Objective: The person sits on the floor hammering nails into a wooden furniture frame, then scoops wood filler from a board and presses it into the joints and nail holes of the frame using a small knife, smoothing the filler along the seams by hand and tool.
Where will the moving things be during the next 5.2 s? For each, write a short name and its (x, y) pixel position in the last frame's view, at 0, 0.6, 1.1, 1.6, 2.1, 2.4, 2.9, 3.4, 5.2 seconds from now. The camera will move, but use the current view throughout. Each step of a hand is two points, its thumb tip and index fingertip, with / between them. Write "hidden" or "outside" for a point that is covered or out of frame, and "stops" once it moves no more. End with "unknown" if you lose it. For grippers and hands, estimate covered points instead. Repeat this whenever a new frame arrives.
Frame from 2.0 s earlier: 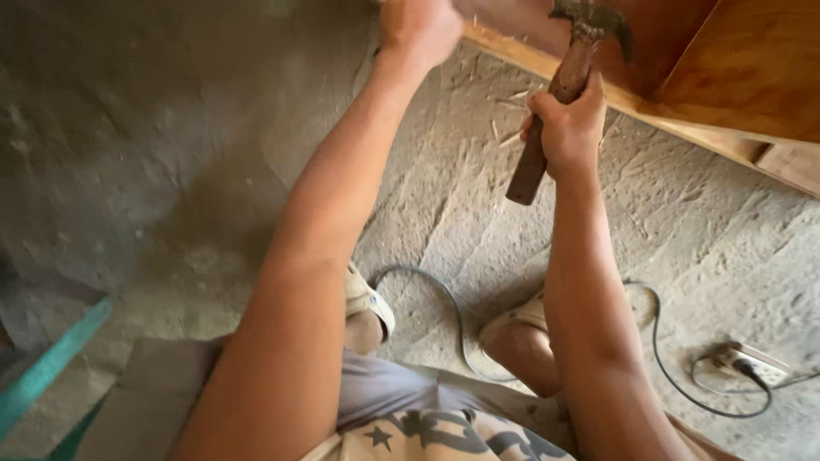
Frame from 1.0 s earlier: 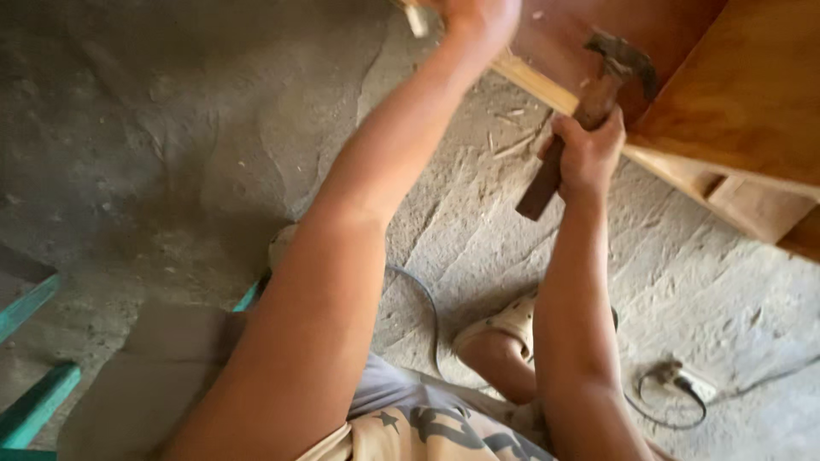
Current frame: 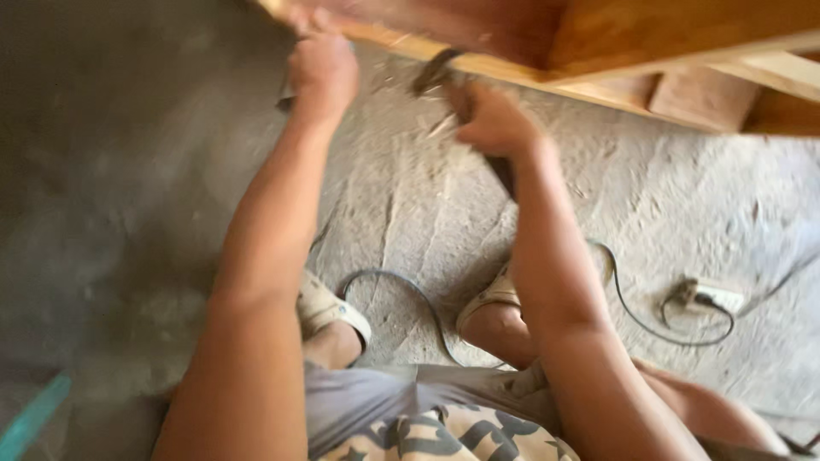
claw hammer with wooden handle: (471, 115) (452, 187) (617, 230) (602, 214) (608, 221) (611, 213) (636, 116) hidden outside
green-handled chisel: (290, 92) (396, 93) (467, 88) (471, 81) (527, 36) (513, 32) (519, 30) (532, 22) hidden
left hand: (347, 35)/(336, 23) (430, 84)/(449, 60) (517, 68)/(552, 31) (520, 86)/(521, 84) (520, 64)/(524, 55) outside (543, 28)/(541, 27) (553, 22)/(544, 11) unknown
right hand: (460, 134)/(465, 106) (457, 208)/(449, 197) (604, 245)/(600, 228) (593, 231)/(589, 214) (599, 238)/(595, 220) (605, 230)/(604, 212) (651, 155)/(658, 115) outside (595, 18)/outside

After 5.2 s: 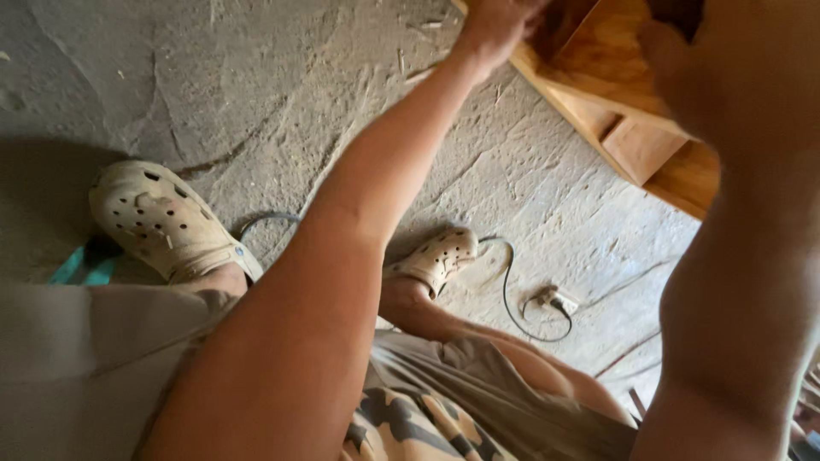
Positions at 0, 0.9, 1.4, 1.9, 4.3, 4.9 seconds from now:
claw hammer with wooden handle: (673, 13) (620, 25) (600, 32) (713, 83) (524, 239) (528, 231)
green-handled chisel: hidden (548, 18) (548, 16) hidden (497, 48) (520, 29)
right hand: (661, 55)/(691, 24) (630, 47)/(641, 17) (614, 73)/(634, 27) (661, 132)/(737, 55) (513, 251)/(528, 208) (518, 241)/(527, 205)

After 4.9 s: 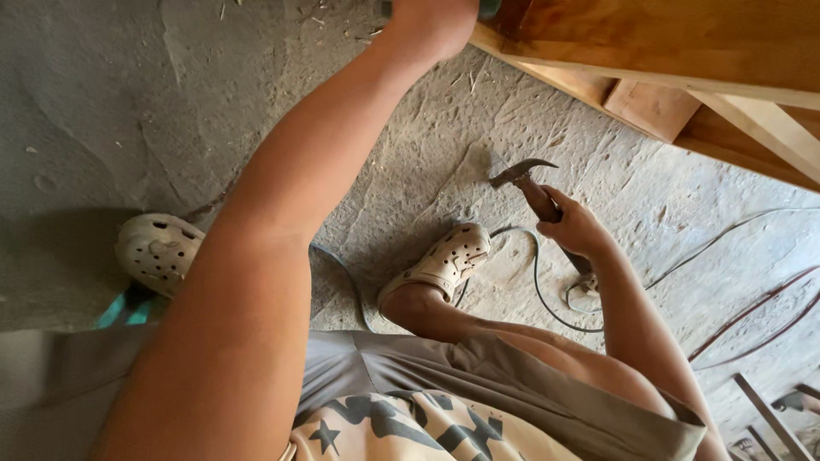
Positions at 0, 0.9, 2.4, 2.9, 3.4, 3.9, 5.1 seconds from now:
claw hammer with wooden handle: (551, 215) (551, 229) hidden (568, 336) stops
green-handled chisel: (484, 8) (465, 96) outside outside outside outside outside
plywood board with pink filler: (651, 109) (651, 109) (651, 109) (659, 52) (605, 86) (540, 196) (545, 185)
left hand: (471, 4)/(474, 5) (429, 105)/(431, 102) outside outside outside outside (439, 168)/(447, 149)
right hand: (539, 228)/(544, 188) (561, 246)/(547, 227) (530, 237)/(528, 223) (639, 115)/(659, 112) (583, 139)/(593, 136) (541, 220)/(553, 211) (541, 212)/(564, 205)

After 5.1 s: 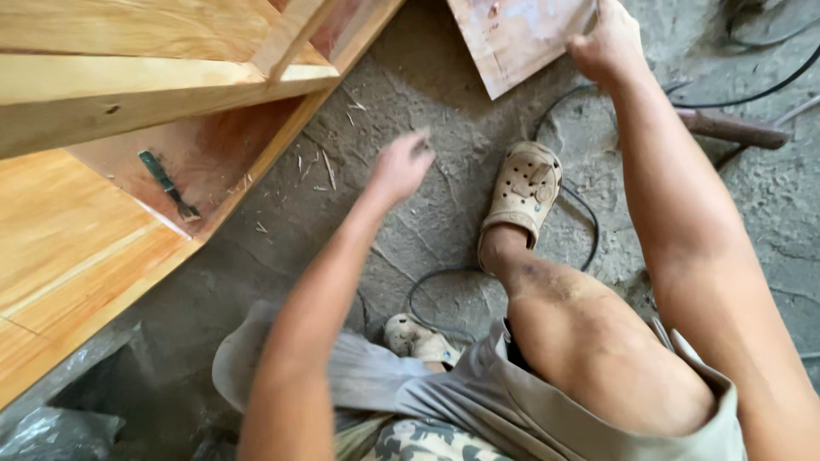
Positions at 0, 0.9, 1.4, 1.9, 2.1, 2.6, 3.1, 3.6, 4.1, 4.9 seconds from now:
plywood board with pink filler: (523, 32) (527, 74) (542, 53) (559, 29) (535, 36) stops
small black-handled knife: hidden (447, 24) (469, 27) (475, 37) (474, 38) (423, 165) (303, 121) (308, 81) hidden hidden
left hand: (430, 152)/(424, 130) (452, 134)/(458, 134) (429, 59)/(424, 19) (461, 65)/(449, 53) (462, 66)/(450, 52) (415, 199)/(413, 187) (325, 142)/(332, 143) (324, 104)/(309, 79) (311, 78)/(308, 65) (330, 101)/(341, 98)
right hand: (573, 36)/outside (633, 81)/(620, 64) unknown

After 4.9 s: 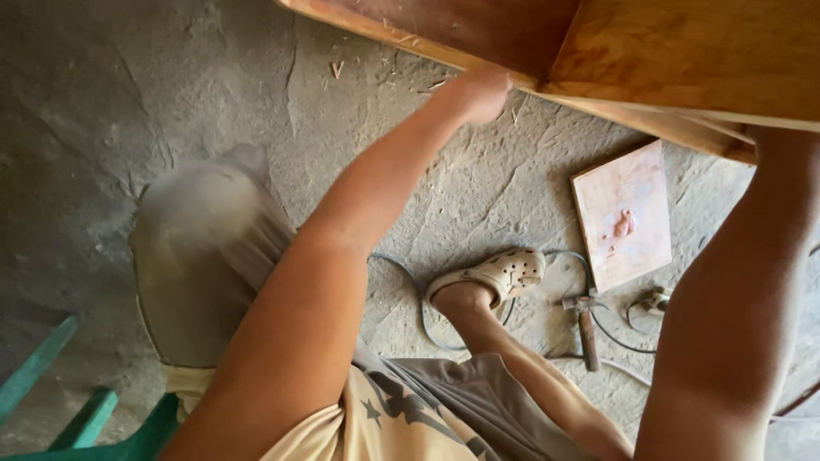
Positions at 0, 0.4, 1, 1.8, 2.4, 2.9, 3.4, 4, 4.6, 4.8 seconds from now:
small black-handled knife: hidden (509, 83) (491, 89) (465, 98) (547, 238) (547, 265) (544, 250) (562, 259) (568, 252) (574, 253)
left hand: (502, 87)/(499, 92) (491, 99)/(495, 95) (504, 80)/(513, 77) (455, 116)/(453, 113) (518, 245)/(516, 251) (472, 223)/(472, 218) stops

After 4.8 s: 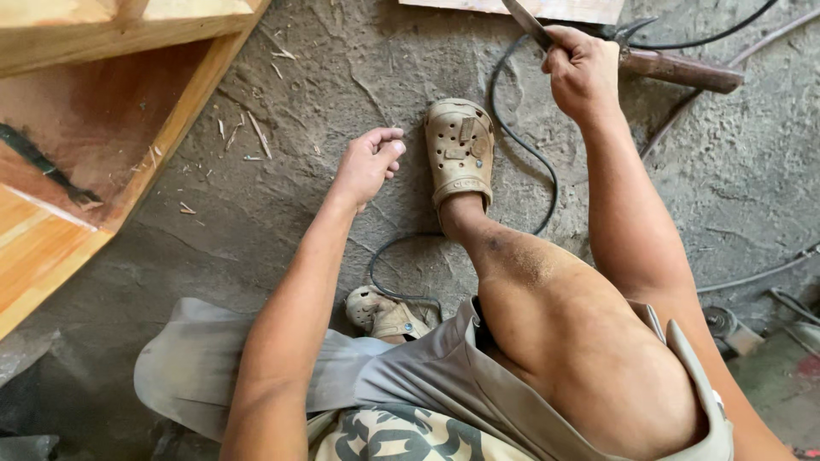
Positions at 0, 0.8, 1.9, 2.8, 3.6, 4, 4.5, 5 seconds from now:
small black-handled knife: (533, 27) (526, 22) (469, 53) (210, 28) outside outside outside outside
left hand: (402, 145)/(404, 135) (404, 149)/(406, 138) (416, 126)/(422, 109) (204, 56)/(209, 53) outside outside outside outside
right hand: (557, 46)/(541, 29) (541, 60)/(530, 23) (493, 81)/(482, 59) outside outside outside outside outside

